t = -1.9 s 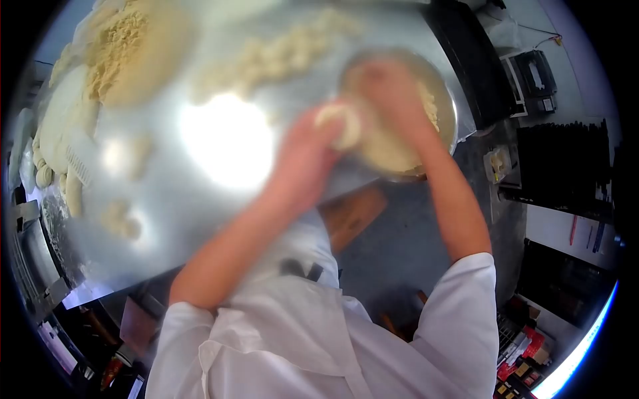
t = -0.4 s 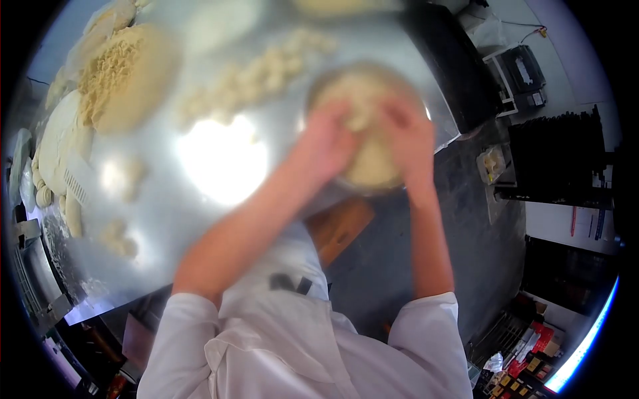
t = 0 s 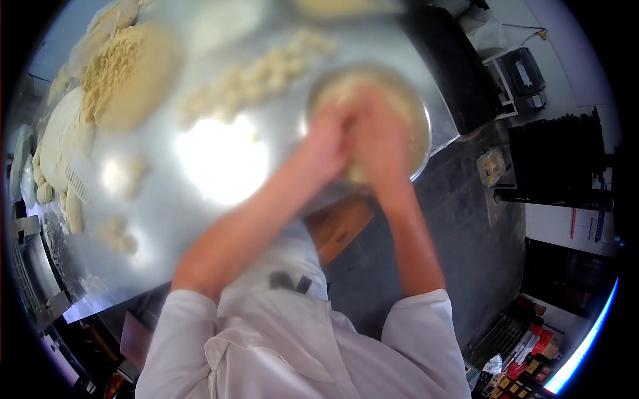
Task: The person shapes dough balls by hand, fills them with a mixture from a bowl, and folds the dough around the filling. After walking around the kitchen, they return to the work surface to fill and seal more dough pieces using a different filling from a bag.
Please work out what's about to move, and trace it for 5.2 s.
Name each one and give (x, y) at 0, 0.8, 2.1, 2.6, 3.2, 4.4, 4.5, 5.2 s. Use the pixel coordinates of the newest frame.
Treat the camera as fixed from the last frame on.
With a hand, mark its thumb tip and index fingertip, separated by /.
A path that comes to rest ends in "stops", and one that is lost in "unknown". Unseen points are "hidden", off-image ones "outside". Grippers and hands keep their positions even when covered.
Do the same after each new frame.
pale dough ball: (351, 122) (354, 115) (211, 206) (205, 202) (182, 206) (205, 212) (205, 212) (204, 207)
left hand: (351, 103)/(362, 94) (361, 114)/(367, 116) (184, 207)/(203, 202) (174, 211)/(195, 206) (154, 214)/(177, 203) (168, 214)/(197, 209) (165, 217)/(194, 211) (174, 209)/(193, 192)
right hand: (363, 112)/(362, 89) (351, 133)/(357, 96) (192, 224)/(185, 179) (192, 220)/(175, 195) (145, 221)/(142, 200) (168, 214)/(172, 200) (171, 214)/(174, 197) (192, 215)/(179, 189)

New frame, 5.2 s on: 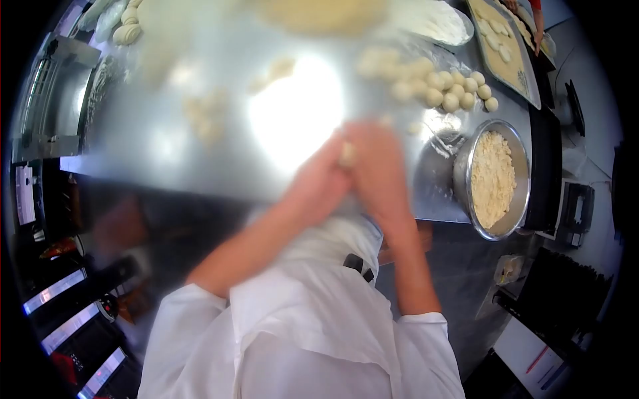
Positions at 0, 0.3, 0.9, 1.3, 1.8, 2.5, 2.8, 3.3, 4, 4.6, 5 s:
pale dough ball: (346, 155) (346, 137) (343, 137) (375, 88) stops
pale dough ball: hidden hidden hidden hidden hidden (317, 143) (410, 156) (402, 158) (390, 179) (487, 182) (489, 185)
left hand: (339, 138)/(363, 136) (355, 143)/(352, 112) (288, 149)/(300, 141) (290, 151)/(301, 147) (276, 155)/(279, 142) (313, 150)/(309, 133) (348, 162)/(354, 148) (346, 158)/(352, 153) (393, 146)/(401, 154) (497, 176)/(497, 173) (496, 174)/(498, 173)
right hand: (350, 156)/(353, 124) (401, 147)/(406, 127) (351, 155)/(357, 119) (369, 100)/(379, 77) (338, 144)/(340, 135) (328, 157)/(331, 122) (411, 167)/(419, 142) (408, 121)/(438, 108) (404, 168)/(415, 154) (495, 199)/(505, 182) (497, 204)/(501, 196)

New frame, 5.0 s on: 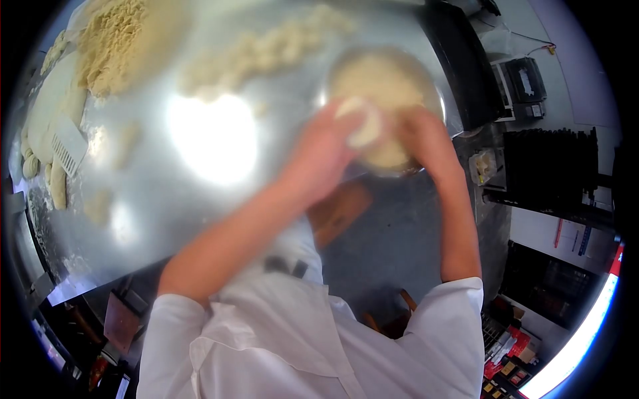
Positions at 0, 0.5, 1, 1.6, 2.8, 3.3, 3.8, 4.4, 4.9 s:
pale dough ball: (359, 123) (371, 119) (388, 119) (380, 116) (306, 124) (218, 168) (211, 174) (213, 179) (196, 174)
left hand: (357, 108)/(368, 102) (370, 94)/(379, 99) (379, 89)/(394, 90) (374, 85)/(384, 78) (287, 102)/(309, 111) (208, 159)/(224, 160) (195, 169)/(213, 162) (168, 170)/(199, 162) (175, 175)/(209, 168)
right hand: (399, 132)/(401, 119) (403, 134)/(405, 120) (409, 117)/(408, 99) (401, 111)/(396, 95) (285, 144)/(314, 61) (206, 180)/(197, 144) (204, 193)/(196, 150) (193, 174)/(189, 160) (169, 190)/(174, 174)

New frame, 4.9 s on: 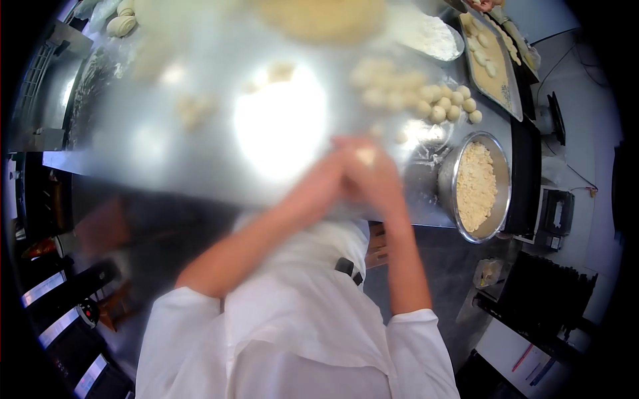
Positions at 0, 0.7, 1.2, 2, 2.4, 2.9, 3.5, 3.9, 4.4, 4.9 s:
pale dough ball: (364, 157) (344, 161) (343, 164) (374, 182) (379, 179) (367, 189) (337, 168) (317, 154) (384, 133) (409, 116)
left hand: (350, 145)/(367, 158) (326, 138)/(354, 153) (329, 141)/(355, 158) (369, 154)/(388, 174) (372, 152)/(387, 168) (377, 172)/(380, 191) (333, 162)/(334, 135) (259, 144)/(263, 135) (266, 150)/(272, 143) (266, 150)/(274, 143)
right hand: (346, 154)/(341, 143) (344, 134)/(336, 127) (345, 139)/(337, 128) (374, 160)/(358, 153) (396, 172)/(389, 155) (379, 160)/(389, 168) (385, 163)/(387, 153) (341, 174)/(351, 145) (374, 134)/(394, 116) (409, 135)/(425, 121)

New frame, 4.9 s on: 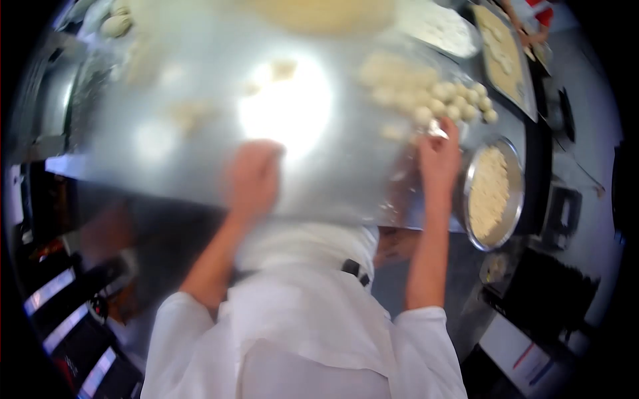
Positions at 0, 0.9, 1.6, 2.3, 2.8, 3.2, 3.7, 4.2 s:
pale dough ball: hidden (340, 154) (380, 166) (413, 177) (449, 198) (474, 191) stops
left hand: (271, 156)/(280, 149) (330, 162)/(339, 118) (342, 164)/(349, 158) (381, 165)/(382, 160) (458, 183)/(455, 180) (487, 195)/(482, 187) stops
right hand: (423, 138)/(440, 123) (360, 181)/(371, 146) (425, 136)/(450, 125) (417, 176)/(426, 171) (503, 195)/(508, 184) (501, 159)/(503, 157) (492, 216)/(495, 207) (482, 224)/(487, 214)

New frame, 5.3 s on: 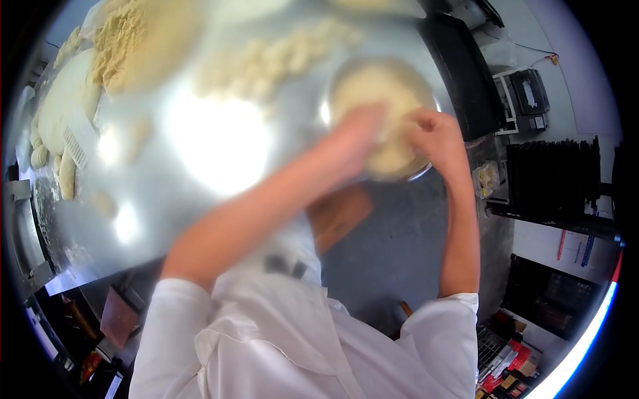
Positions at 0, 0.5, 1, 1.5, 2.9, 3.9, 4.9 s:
pale dough ball: (380, 128) (380, 131) (380, 124) (379, 119) (373, 116) (384, 112) (389, 114)
left hand: (382, 102)/(390, 112) (378, 101)/(390, 102) (374, 98)/(385, 97) (378, 103)/(386, 95) (370, 93)/(381, 92) (386, 106)/(387, 110) (395, 112)/(395, 113)
right hand: (404, 130)/(403, 121) (397, 119)/(394, 103) (397, 116)/(393, 105) (394, 119)/(392, 108) (382, 111)/(380, 105) (364, 128)/(377, 88) (375, 121)/(379, 100)

